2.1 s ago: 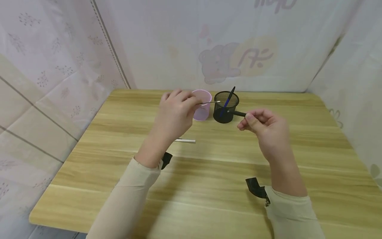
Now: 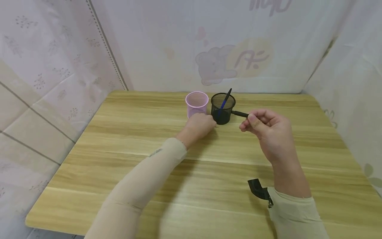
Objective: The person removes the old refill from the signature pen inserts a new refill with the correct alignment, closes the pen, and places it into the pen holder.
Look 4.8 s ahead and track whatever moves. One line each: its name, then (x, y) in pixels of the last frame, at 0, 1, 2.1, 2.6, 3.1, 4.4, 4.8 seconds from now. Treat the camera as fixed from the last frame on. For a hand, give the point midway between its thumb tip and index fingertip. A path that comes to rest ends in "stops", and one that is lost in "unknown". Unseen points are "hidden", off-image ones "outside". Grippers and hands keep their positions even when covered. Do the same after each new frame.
thin pen refill: hidden hidden hidden (200, 96) (209, 102) (202, 123) (207, 120)
black pen grip section: (241, 114) (239, 119) (242, 119) (243, 118) (244, 117) (235, 121) (232, 122)
left hand: (215, 127) (200, 104) (201, 102) (203, 92) (204, 95) (209, 124) (211, 122)

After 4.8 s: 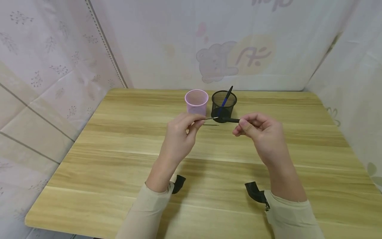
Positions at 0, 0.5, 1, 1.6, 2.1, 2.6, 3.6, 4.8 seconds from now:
black pen grip section: (233, 120) (232, 120) (231, 118) (225, 117) (229, 116) (233, 114) (230, 117) (228, 118)
left hand: (211, 121) (216, 120) (216, 119) (220, 119) (213, 116) (201, 112) (207, 117) (205, 118)

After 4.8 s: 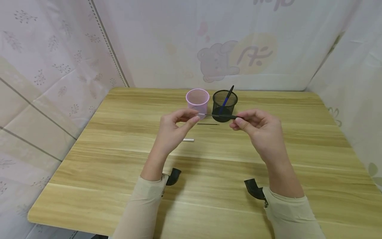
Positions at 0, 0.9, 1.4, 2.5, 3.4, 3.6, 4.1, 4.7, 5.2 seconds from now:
black pen grip section: (229, 117) (232, 115) (233, 115) (238, 118) (239, 115) (236, 115) (233, 118) (233, 117) (230, 119)
white pen barrel with black clip: (187, 140) (185, 139) (186, 140) (193, 115) (197, 113) (201, 114) (205, 117) stops
left hand: (205, 117) (187, 137) (189, 141) (193, 118) (196, 116) (199, 116) (205, 119) stops
right hand: (241, 119) (243, 117) (245, 117) (250, 119) (251, 116) (248, 116) (246, 118) stops

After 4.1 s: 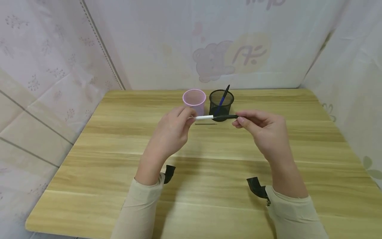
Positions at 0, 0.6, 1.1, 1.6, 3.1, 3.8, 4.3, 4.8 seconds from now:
black pen grip section: (230, 117) (229, 117) (227, 118) (228, 119) (223, 121) stops
right hand: (243, 117) (244, 117) (242, 118) (242, 119) (239, 124) stops

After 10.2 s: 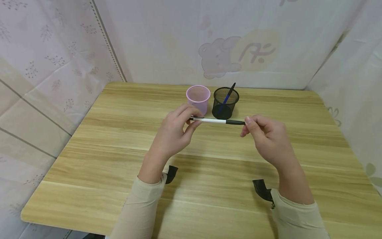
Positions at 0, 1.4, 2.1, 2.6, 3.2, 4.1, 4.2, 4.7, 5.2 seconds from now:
black pen grip section: (236, 122) (237, 129) (235, 131) (235, 131) (234, 135) (231, 138) (231, 137) (230, 137) (228, 138)
white pen barrel with black clip: (209, 120) (214, 138) (213, 140) (214, 141) (216, 147) (216, 149) (216, 148) (214, 147) (212, 148)
left hand: (208, 120) (206, 122) (206, 124) (206, 125) stops
right hand: (251, 127) (251, 128) (250, 129) (249, 129) (246, 132) (243, 134) (243, 134) (242, 134) (239, 135)

